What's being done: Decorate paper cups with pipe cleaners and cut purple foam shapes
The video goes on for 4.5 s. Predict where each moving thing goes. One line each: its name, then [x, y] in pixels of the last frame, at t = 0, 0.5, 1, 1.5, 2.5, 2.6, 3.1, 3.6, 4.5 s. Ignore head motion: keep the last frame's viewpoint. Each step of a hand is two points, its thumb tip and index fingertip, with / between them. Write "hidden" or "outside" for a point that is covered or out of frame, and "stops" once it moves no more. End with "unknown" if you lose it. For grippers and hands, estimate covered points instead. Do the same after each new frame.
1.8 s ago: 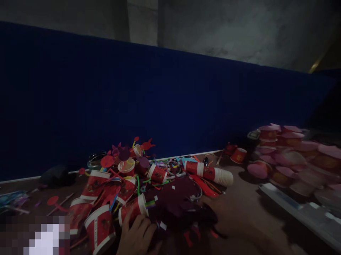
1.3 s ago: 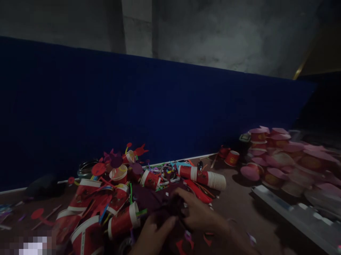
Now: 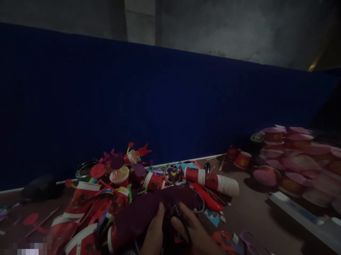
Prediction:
black-handled scissors: [180, 220] [178, 215] [181, 215] [183, 212] [178, 220] [179, 221] [179, 220] [178, 219] [176, 218]
long purple foam sheet: [150, 210] [151, 207] [151, 210] [155, 202] [155, 201] [155, 201] [155, 201] [152, 202] [153, 203]
left hand: [163, 203]/[171, 209] [161, 202]/[170, 207] [168, 204]/[178, 212] [158, 208]/[156, 205] [155, 204]/[155, 204] [155, 206]/[156, 205] [155, 206]/[156, 206] [160, 212]/[156, 208] [161, 216]/[158, 208]
right hand: [173, 219]/[166, 201] [171, 219]/[167, 207] [175, 217]/[173, 201] [177, 212]/[176, 205] [169, 226]/[163, 211] [168, 224]/[163, 211] [169, 223]/[166, 217] [168, 224]/[171, 225] [168, 222]/[170, 224]

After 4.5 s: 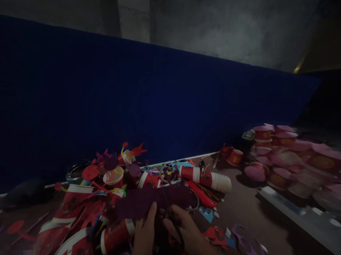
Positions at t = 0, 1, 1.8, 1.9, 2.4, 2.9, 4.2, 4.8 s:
black-handled scissors: [172, 216] [179, 201] [183, 203] [182, 206] [168, 214] stops
long purple foam sheet: [148, 203] [149, 213] [133, 202] stops
small purple foam piece: hidden [170, 200] [167, 199] [167, 198] [160, 199] stops
left hand: [157, 215]/[154, 207] [166, 214]/[165, 230] [168, 204]/[163, 206] [163, 200]/[159, 206] [158, 199]/[153, 203] [157, 199]/[153, 202] [159, 199]/[156, 201] [161, 198]/[158, 203]
right hand: [163, 221]/[166, 222] [180, 209]/[176, 196] [171, 209]/[177, 196] [171, 207]/[172, 202] [157, 215]/[155, 212] [156, 215]/[155, 213] [158, 214]/[159, 217] [157, 218]/[160, 217]

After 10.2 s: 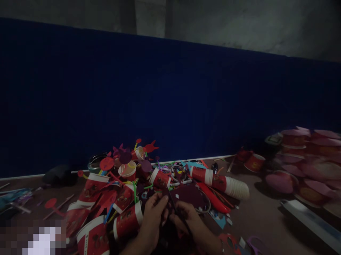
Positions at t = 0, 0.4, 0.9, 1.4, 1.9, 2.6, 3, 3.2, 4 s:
right hand: [169, 216]/[173, 218] [169, 217]/[174, 218] [167, 218]/[174, 218] [167, 218]/[175, 218] [167, 219]/[175, 218] [168, 219]/[174, 218] [168, 219]/[176, 219] [168, 218]/[176, 218] [177, 222]/[181, 219]

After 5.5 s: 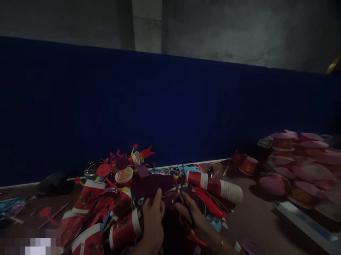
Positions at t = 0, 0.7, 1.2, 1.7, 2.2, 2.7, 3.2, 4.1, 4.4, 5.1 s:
black-handled scissors: hidden [177, 211] [176, 207] [176, 212] [183, 201] [179, 201] [184, 199] [177, 210] stops
long purple foam sheet: [151, 188] [157, 193] [157, 194] [155, 194] [149, 195] [144, 199] stops
small purple foam piece: hidden hidden hidden hidden [176, 204] [176, 204] [173, 202] [167, 196] stops
left hand: [161, 189]/[159, 205] [167, 194]/[162, 209] [169, 198]/[162, 209] [167, 197]/[161, 213] [170, 197]/[167, 202] [170, 202]/[165, 200] [170, 200]/[163, 191] [168, 198]/[165, 203] [169, 198]/[164, 203] [168, 198]/[164, 199]

